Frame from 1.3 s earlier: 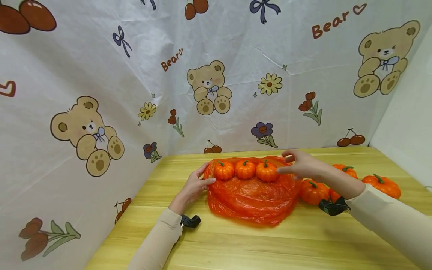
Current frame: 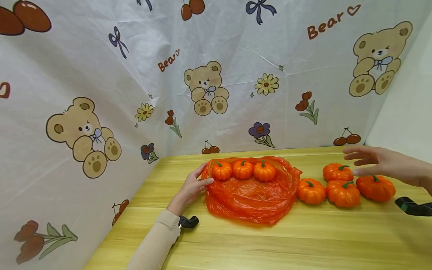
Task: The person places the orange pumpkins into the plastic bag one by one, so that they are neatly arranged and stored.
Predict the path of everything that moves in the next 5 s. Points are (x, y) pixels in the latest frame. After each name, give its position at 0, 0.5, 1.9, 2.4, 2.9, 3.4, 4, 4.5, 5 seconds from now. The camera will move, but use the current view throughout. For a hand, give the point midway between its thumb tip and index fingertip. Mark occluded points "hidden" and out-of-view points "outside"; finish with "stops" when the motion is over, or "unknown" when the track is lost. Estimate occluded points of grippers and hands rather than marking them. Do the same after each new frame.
small orange pumpkin: (376, 188) (376, 188) (378, 189) (378, 187) (379, 181) (364, 169) (322, 159) (296, 151) (276, 152)
right hand: (351, 161) (369, 168) (372, 180) (371, 184) (371, 178) (358, 168) (321, 157) (297, 152) (277, 153)

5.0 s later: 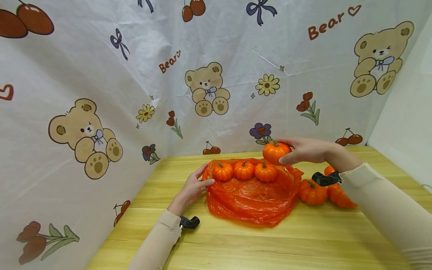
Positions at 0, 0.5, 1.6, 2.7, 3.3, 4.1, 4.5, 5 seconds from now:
small orange pumpkin: (277, 153) (257, 156) (224, 173) (224, 184) stops
right hand: (278, 154) (258, 156) (227, 174) (227, 185) (233, 182) (266, 170) (290, 170) (315, 173)

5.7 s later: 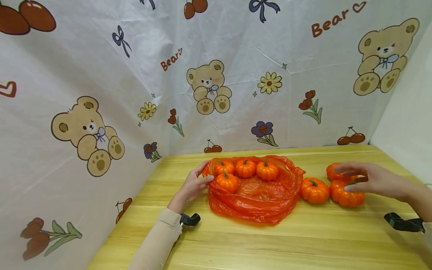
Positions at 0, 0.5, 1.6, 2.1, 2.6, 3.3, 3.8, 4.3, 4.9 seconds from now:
small orange pumpkin: (347, 193) (347, 194) (351, 197) (349, 186) (325, 169) (292, 162) (272, 163) (258, 169) (250, 176)
right hand: (344, 180) (349, 188) (356, 196) (352, 183) (329, 168) (294, 163) (275, 163) (260, 170) (252, 176)

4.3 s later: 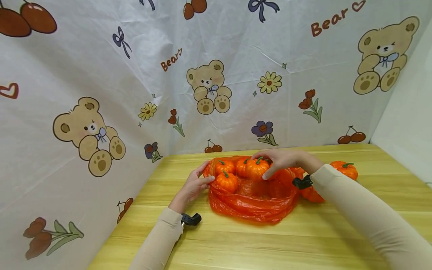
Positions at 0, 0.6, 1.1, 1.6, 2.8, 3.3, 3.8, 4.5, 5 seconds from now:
small orange pumpkin: (258, 169) (250, 176) (249, 179) (250, 183) stops
right hand: (260, 169) (252, 175) (251, 178) (252, 181) (284, 169) (302, 172) (312, 175) (315, 187) (319, 185)

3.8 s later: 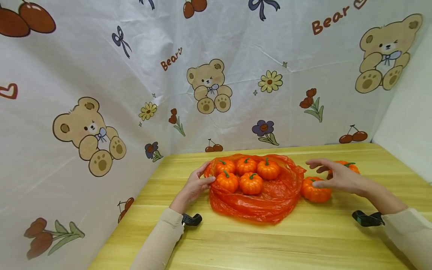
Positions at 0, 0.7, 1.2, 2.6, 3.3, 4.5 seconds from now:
small orange pumpkin: (316, 190) (316, 189) (319, 187) (284, 165) (275, 174) (276, 183)
right hand: (313, 175) (316, 186) (321, 185) (284, 164) (275, 175) (277, 179)

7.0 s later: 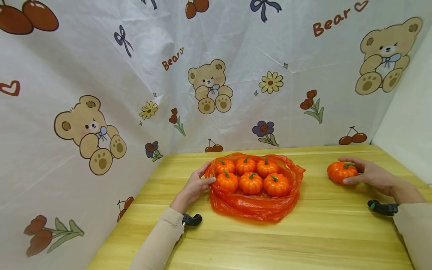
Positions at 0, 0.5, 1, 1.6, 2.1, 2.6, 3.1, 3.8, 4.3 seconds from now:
small orange pumpkin: (343, 173) (342, 170) (329, 161) (301, 159) (275, 167) (262, 178) (261, 186) (260, 196) (259, 198)
right hand: (345, 169) (344, 169) (332, 161) (302, 159) (277, 168) (265, 181) (264, 190) (264, 199) (266, 201)

